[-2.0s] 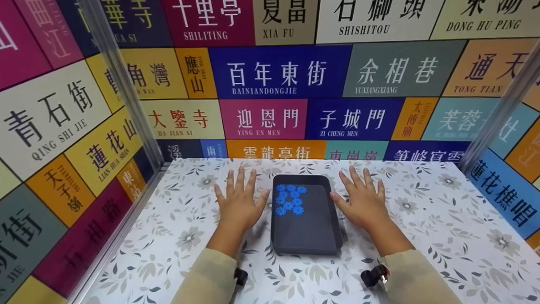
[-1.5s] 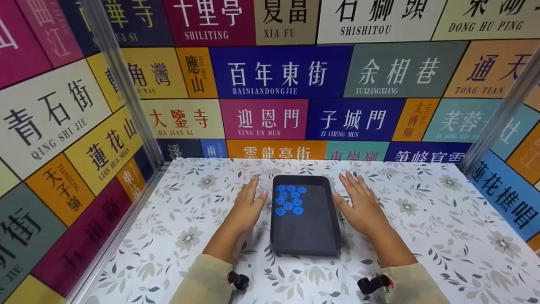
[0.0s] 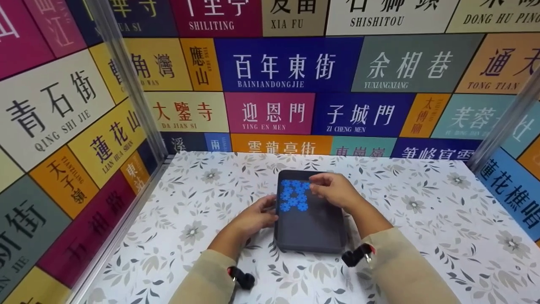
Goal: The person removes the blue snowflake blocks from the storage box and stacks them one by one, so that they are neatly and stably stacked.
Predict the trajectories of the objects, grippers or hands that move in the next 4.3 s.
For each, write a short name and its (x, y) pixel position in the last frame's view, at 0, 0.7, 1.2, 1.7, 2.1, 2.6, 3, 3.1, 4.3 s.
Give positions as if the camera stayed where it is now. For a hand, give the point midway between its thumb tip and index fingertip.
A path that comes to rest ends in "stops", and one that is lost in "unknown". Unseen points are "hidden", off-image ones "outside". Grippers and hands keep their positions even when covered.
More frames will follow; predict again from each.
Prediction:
blue snowflake block: (302, 207) (302, 207) (302, 207) (302, 207) (301, 206) (300, 201) (325, 185) (329, 186) (360, 200)
right hand: (315, 180) (308, 191) (308, 201) (307, 203) (307, 202) (308, 193) (331, 177) (335, 177) (368, 193)

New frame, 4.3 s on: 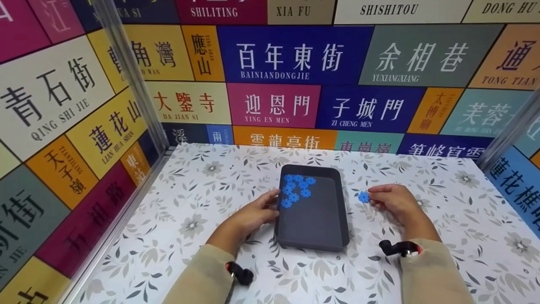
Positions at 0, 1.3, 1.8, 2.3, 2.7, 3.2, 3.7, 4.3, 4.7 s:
blue snowflake block: (310, 181) (310, 181) (310, 181) (310, 181) (310, 181) (310, 181) (310, 181) (308, 181) (308, 170)
right hand: (372, 190) (357, 172) (335, 166) (324, 162) (316, 166) (316, 172) (314, 176) (312, 177) (315, 163)

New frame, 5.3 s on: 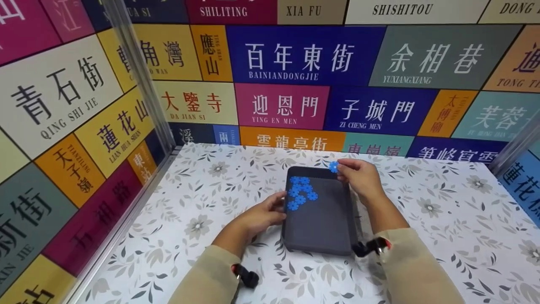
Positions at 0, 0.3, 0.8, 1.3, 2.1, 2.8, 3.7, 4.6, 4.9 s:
blue snowflake block: (334, 167) (358, 174) (373, 191) (372, 199) stops
right hand: (343, 159) (367, 166) (381, 185) (381, 192) (380, 194) (365, 174) (324, 173) (316, 190) (316, 192)

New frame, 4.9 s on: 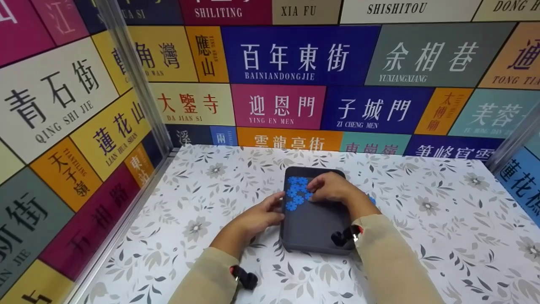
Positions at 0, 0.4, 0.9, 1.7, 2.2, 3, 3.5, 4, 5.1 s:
blue snowflake block: (309, 196) (310, 195) (310, 191) (334, 174) (365, 184) (370, 199) stops
right hand: (314, 192) (315, 192) (314, 186) (342, 165) (373, 176) (378, 190) (378, 192) (377, 187) (317, 167)

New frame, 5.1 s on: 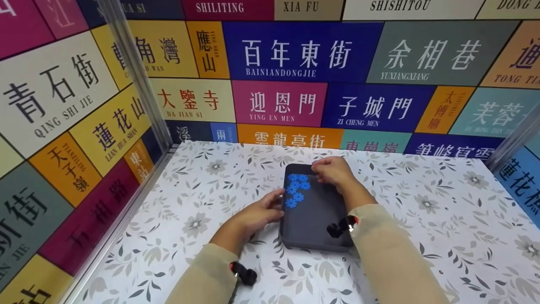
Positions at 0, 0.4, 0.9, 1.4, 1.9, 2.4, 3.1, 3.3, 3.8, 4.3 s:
blue snowflake block: (305, 185) (305, 185) (305, 185) (306, 184) (307, 181) (319, 167) (368, 183) (370, 191) (369, 197) (370, 197)
right hand: (317, 164) (313, 174) (311, 180) (311, 181) (314, 170) (329, 158) (376, 176) (379, 182) (379, 188) (379, 188)

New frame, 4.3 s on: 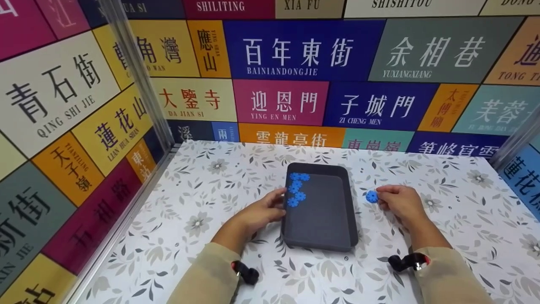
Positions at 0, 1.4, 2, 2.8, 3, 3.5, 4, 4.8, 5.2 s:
blue snowflake block: (305, 177) (305, 177) (305, 177) (305, 177) (305, 177) (305, 178) (315, 161) (371, 181) (373, 190)
right hand: (381, 187) (330, 159) (313, 161) (311, 172) (311, 173) (311, 173) (323, 153) (378, 174) (380, 184)

